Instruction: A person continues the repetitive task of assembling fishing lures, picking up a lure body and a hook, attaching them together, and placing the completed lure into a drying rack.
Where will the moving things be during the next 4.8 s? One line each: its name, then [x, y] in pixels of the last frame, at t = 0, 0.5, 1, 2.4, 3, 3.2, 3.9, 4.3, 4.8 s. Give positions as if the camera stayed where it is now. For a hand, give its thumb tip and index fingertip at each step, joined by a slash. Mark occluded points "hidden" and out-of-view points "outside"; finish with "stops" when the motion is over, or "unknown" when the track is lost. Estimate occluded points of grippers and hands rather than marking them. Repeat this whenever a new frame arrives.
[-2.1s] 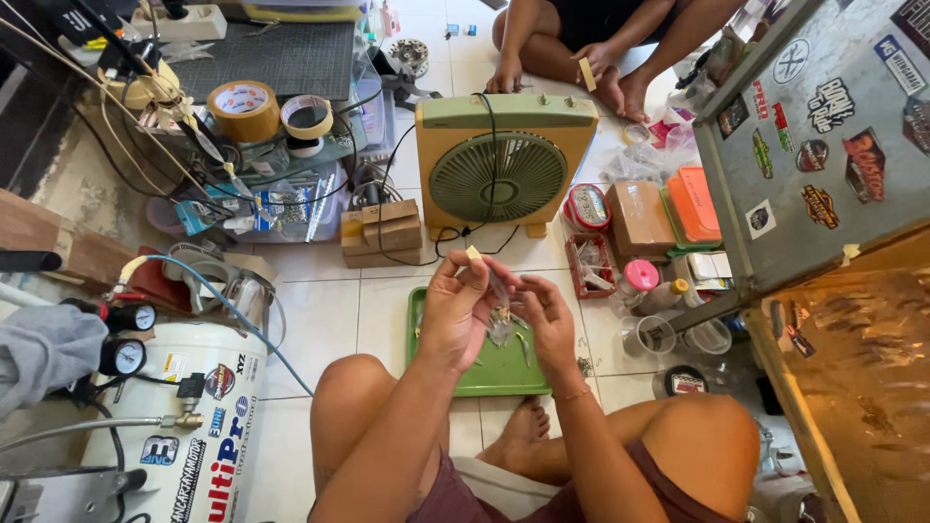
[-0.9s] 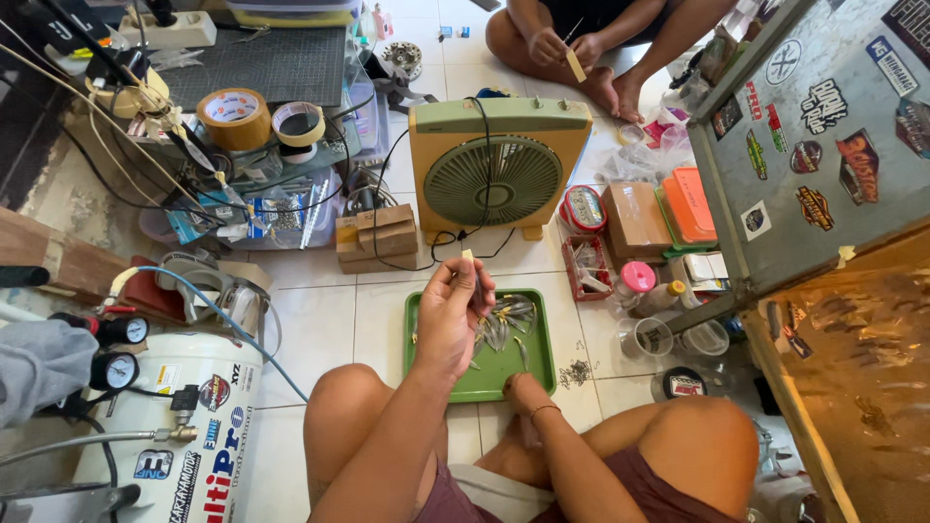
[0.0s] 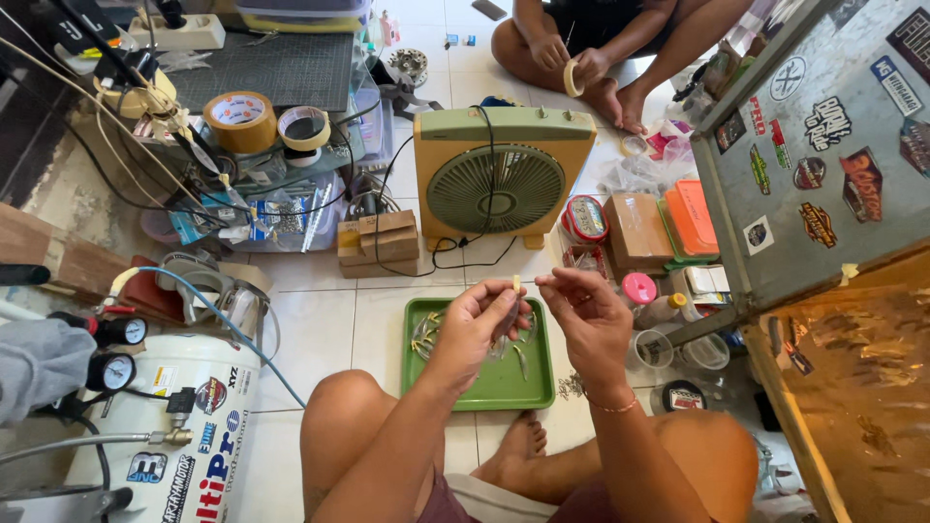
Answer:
translucent gray lure with yellow taped lip: [510, 309] [529, 321] [539, 325] [545, 324] [539, 315] [556, 317] [630, 323] [605, 338] [597, 320]
small metal hook: [530, 283] [550, 318] [549, 317] hidden hidden hidden hidden hidden hidden
left hand: [512, 293]/[521, 289] [531, 304]/[535, 298] [540, 317]/[540, 315] [546, 325]/[541, 325] [538, 321]/[536, 317] [558, 314]/[555, 305] [445, 378]/[457, 348] [461, 373]/[466, 366] [486, 299]/[498, 308]
right hand: [541, 293]/[557, 269] [558, 321]/[567, 314] [554, 324]/[567, 310] [558, 320]/[587, 328] [545, 313]/[544, 299] [564, 306]/[558, 297] [654, 309]/[638, 298] [610, 319]/[595, 311] [601, 298]/[594, 284]

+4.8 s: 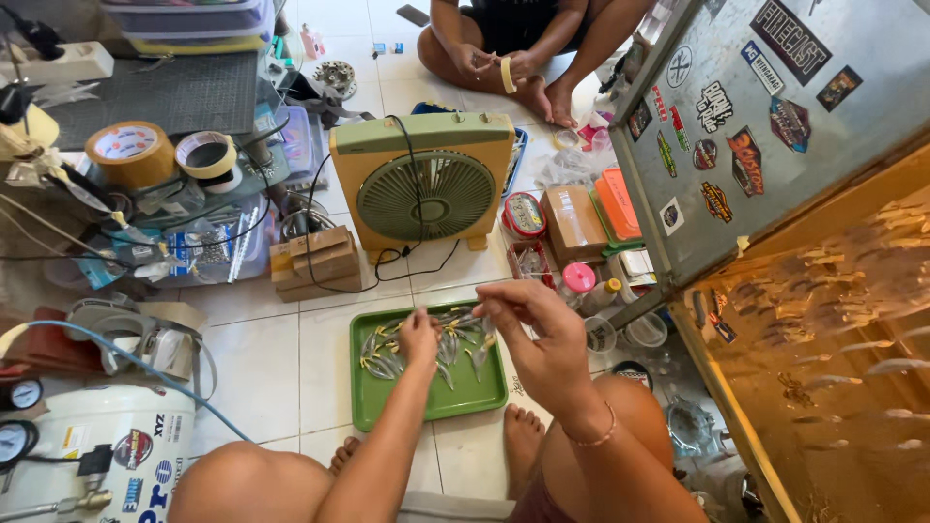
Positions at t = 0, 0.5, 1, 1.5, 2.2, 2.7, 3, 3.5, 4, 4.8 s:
translucent gray lure with yellow taped lip: [487, 325] [499, 317] [470, 320] [451, 325] hidden hidden hidden hidden hidden hidden
translucent gray lure with yellow taped lip: [427, 318] [459, 287] [438, 304] [429, 286] [394, 286] [367, 285] [364, 281] [373, 273] [382, 290] [440, 311]
small metal hook: hidden hidden hidden hidden hidden hidden hidden hidden [435, 253] [443, 305]
left hand: [422, 309]/[435, 317] [476, 298]/[462, 273] [469, 311]/[459, 289] [422, 282]/[438, 278] [348, 279]/[363, 299] [352, 270]/[371, 281] [344, 270]/[384, 272] [379, 275]/[394, 267] [372, 283]/[389, 275] [438, 309]/[440, 306]
right hand: [489, 303]/[481, 290] [504, 282]/[499, 266] [483, 294]/[476, 283] [459, 317]/[459, 283] [479, 333]/[481, 321] [541, 365]/[540, 365] [528, 355]/[531, 354] [524, 355]/[526, 363] [458, 228]/[453, 219] [456, 305]/[463, 283]

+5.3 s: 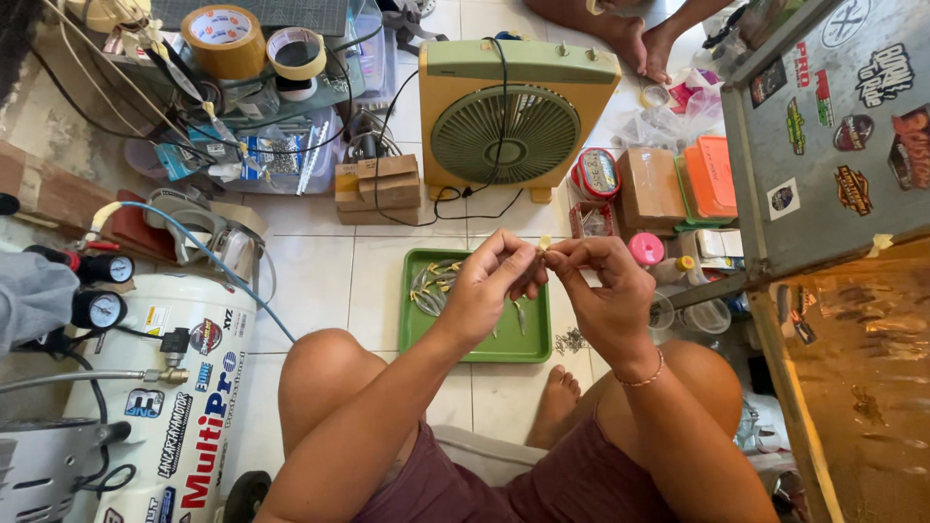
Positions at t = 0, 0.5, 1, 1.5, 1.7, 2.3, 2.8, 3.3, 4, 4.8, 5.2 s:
translucent gray lure with yellow taped lip: [538, 257] [541, 259] [538, 258] [545, 255] [564, 247] [607, 239] [606, 249] [576, 251] [524, 255] hidden hidden
translucent gray lure with yellow taped lip: hidden hidden hidden hidden hidden hidden [482, 268] [555, 191] [513, 222] [473, 224] [482, 213]
left hand: [529, 248]/[534, 257] [542, 254]/[537, 259] [537, 254]/[537, 260] [543, 255]/[546, 249] [524, 211]/[516, 199] [467, 335]/[458, 324] [487, 263]/[482, 268] [558, 208]/[571, 181] [508, 212]/[526, 193] [459, 202]/[482, 227] [471, 202]/[492, 209]
right hand: [551, 254]/[572, 264] [556, 253]/[577, 269] [569, 237]/[574, 227] [556, 249]/[558, 239] [585, 233]/[587, 225] [629, 218]/[627, 205] [632, 216]/[632, 206] [589, 236]/[595, 223] [538, 260]/[559, 237] [593, 291]/[597, 293] [559, 343]/[581, 324]

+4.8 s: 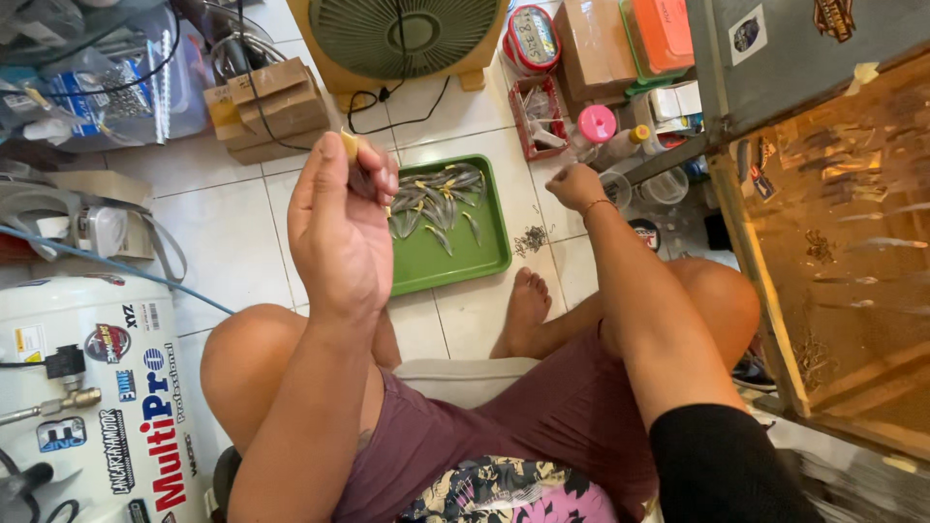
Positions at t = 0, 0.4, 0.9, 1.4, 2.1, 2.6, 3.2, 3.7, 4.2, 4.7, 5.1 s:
translucent gray lure with yellow taped lip: [357, 170] [372, 147] [355, 143] [368, 133] [358, 164] [445, 191] [453, 193] [454, 192] [455, 187] [461, 190] [463, 190]
left hand: [327, 143]/[372, 172] [352, 134]/[386, 137] [339, 134]/[369, 131] [369, 131]/[389, 125] [340, 154]/[379, 155] [436, 193]/[450, 197] [439, 188]/[452, 204] [451, 187]/[455, 203] [447, 186]/[454, 201] [455, 192]/[460, 204] [461, 192]/[462, 205]
right hand: [547, 186]/[552, 187] [520, 246]/[540, 221] [547, 227]/[544, 226] [526, 237]/[526, 241] [482, 44]/[477, 32] [464, 182]/[464, 183] [468, 183]/[470, 183] [471, 186]/[470, 190] [479, 172]/[480, 166] [478, 174]/[486, 163] [482, 169]/[493, 151]

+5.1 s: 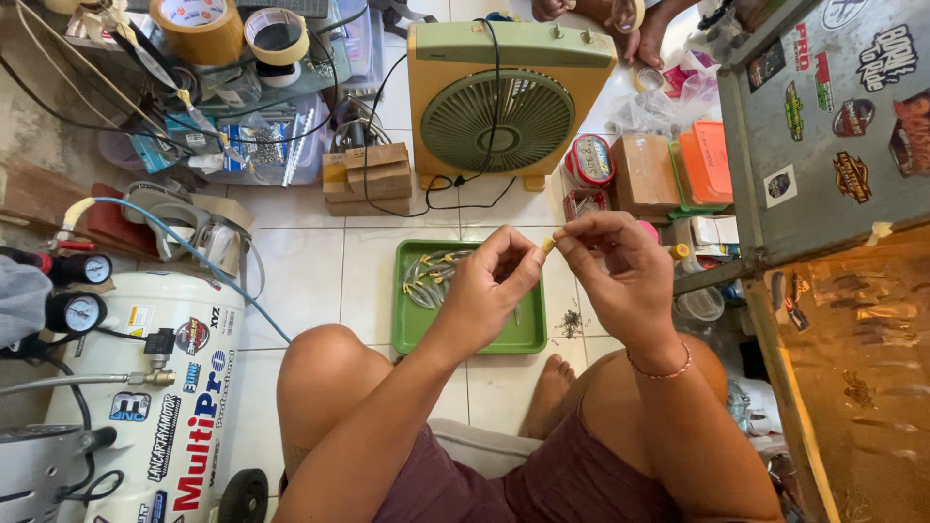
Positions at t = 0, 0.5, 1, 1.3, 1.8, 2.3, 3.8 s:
translucent gray lure with yellow taped lip: [543, 251] [519, 241] [518, 253] [550, 245] [774, 198] [587, 210] [161, 69]
left hand: [542, 252]/[539, 264] [512, 234]/[519, 228] [525, 238]/[524, 203] [496, 221]/[485, 173] [360, 180]/[361, 160] [568, 244]/[575, 216] [179, 95]/[185, 86]
right hand: [561, 239]/[573, 226] [514, 271]/[508, 256] [514, 280]/[510, 274] [539, 271]/[536, 255] [738, 211]/[744, 192] [561, 235]/[575, 205] [472, 257]/[462, 234]

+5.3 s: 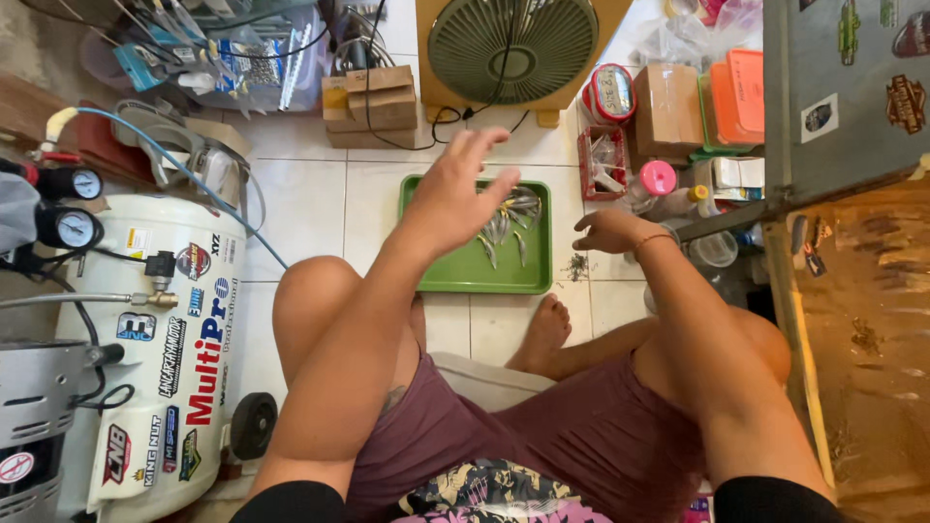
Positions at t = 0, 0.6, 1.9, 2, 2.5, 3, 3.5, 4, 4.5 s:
translucent gray lure with yellow taped lip: hidden hidden [490, 173] [466, 132] [460, 123] [473, 117] [467, 122] [496, 128] [530, 149]
left hand: [514, 176]/[508, 136] [497, 216]/[493, 171] [494, 177]/[466, 156] [473, 124]/[449, 123] [456, 104]/[467, 116] [468, 92]/[483, 95] [458, 109]/[478, 106] [486, 118]/[499, 119] [522, 163]/[522, 126]
right hand: [570, 246]/[576, 229] [516, 228]/[526, 193] [490, 193]/[482, 192] [469, 156]/[460, 161] [595, 195]/[597, 196] [574, 269]/[572, 272] [565, 221]/[576, 222] [514, 107]/[518, 91] [551, 138]/[559, 117]

